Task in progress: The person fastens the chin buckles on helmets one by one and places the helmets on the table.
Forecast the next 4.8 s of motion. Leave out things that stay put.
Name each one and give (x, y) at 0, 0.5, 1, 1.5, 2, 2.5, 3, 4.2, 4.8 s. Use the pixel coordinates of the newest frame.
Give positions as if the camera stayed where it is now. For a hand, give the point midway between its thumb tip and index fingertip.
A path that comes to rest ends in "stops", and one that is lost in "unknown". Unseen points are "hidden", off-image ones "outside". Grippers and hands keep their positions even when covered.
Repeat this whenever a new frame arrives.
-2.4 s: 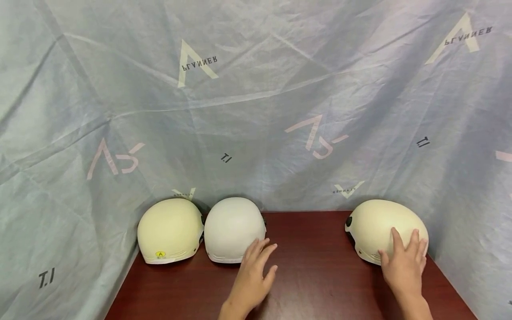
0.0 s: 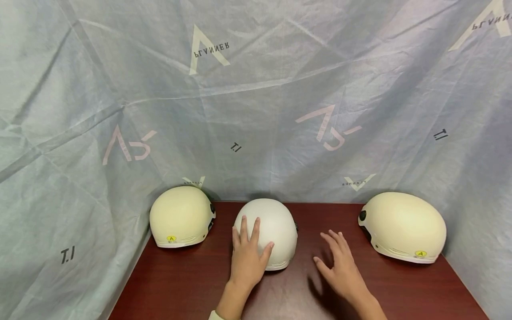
white helmet with red chin buckle: (266, 235) (274, 244) (283, 254) (288, 259) (291, 263) (292, 265) (292, 266) (293, 262) (297, 261)
left hand: (269, 231) (280, 241) (291, 251) (290, 249) (287, 246) (287, 249) (280, 250) (293, 246) (305, 253)
right hand: (320, 246) (297, 257) (294, 264) (297, 269) (300, 274) (300, 277) (300, 274) (315, 268) (330, 262)

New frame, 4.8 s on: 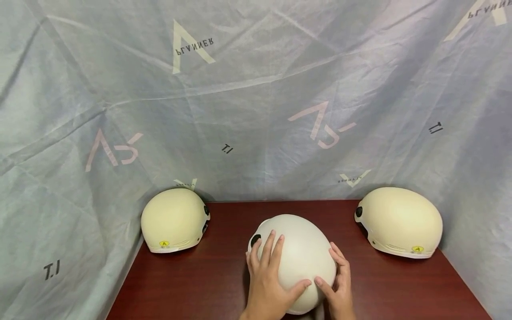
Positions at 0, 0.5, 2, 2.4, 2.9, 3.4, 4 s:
white helmet with red chin buckle: (292, 264) (295, 264) (300, 263) (304, 263) stops
left hand: (300, 256) (306, 260) (287, 245) (303, 256) (311, 262) (317, 263) (322, 265)
right hand: (327, 263) (330, 262) (308, 279) (313, 281) (317, 284) stops

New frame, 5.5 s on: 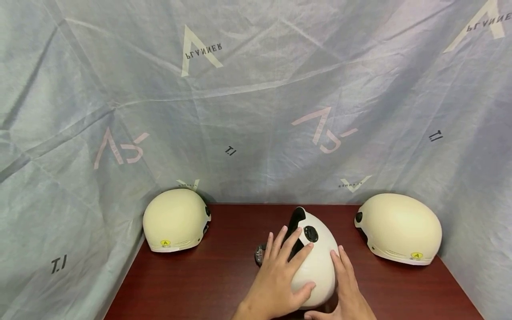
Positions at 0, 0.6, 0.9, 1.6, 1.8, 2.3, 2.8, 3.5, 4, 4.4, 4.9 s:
white helmet with red chin buckle: (310, 259) (317, 257) (319, 255) (321, 256) (318, 256) (302, 261) (300, 262) (299, 263) (299, 265) (299, 266) (305, 268)
left hand: (317, 265) (318, 267) (316, 268) (323, 274) (323, 274) (318, 272) (309, 265) (299, 263) (303, 272) (304, 273) (307, 280)
right hand: (321, 282) (326, 277) (330, 276) (324, 277) (324, 283) (322, 288) (324, 288) (333, 273) (319, 273) (313, 274) (315, 285)

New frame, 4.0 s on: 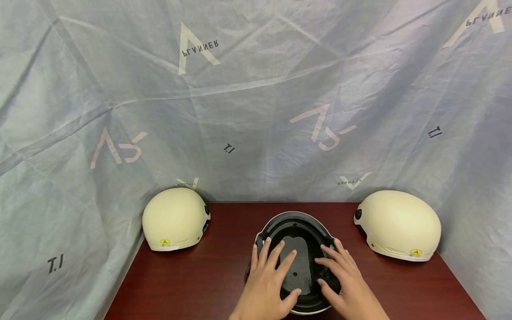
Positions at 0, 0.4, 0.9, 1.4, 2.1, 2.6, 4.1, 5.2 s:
left hand: (302, 270) (303, 271) (306, 278) (308, 292) (301, 313) (297, 315) (277, 257) (253, 277)
right hand: (319, 271) (312, 272) (314, 282) (312, 281) (307, 272) (310, 269) (311, 256) (314, 255)

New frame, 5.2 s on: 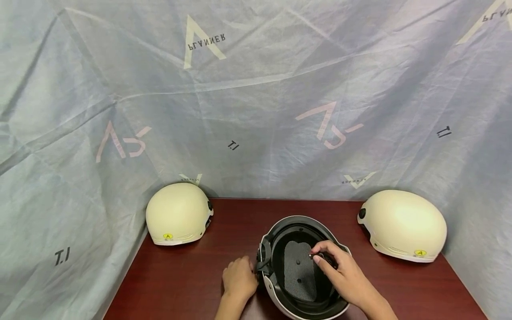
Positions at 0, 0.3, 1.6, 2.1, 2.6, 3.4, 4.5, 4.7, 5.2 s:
left hand: (255, 273) (256, 265) (253, 222) (264, 227) (279, 227) (289, 240) (290, 238) (287, 235) (291, 240)

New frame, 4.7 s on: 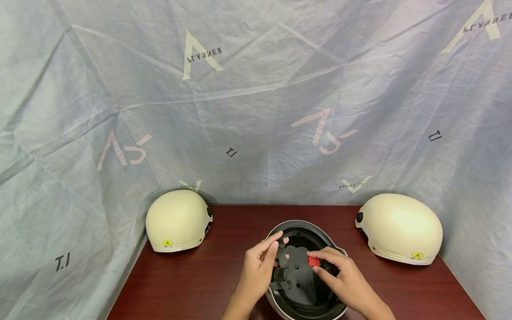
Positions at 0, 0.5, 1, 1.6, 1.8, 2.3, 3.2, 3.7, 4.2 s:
left hand: (284, 237) (289, 243) (294, 258) (301, 270) (303, 273) (306, 276) (298, 266) stops
right hand: (312, 262) (313, 262) (311, 264) (311, 263) (311, 263) (313, 263) (316, 261) (317, 259) (321, 270)

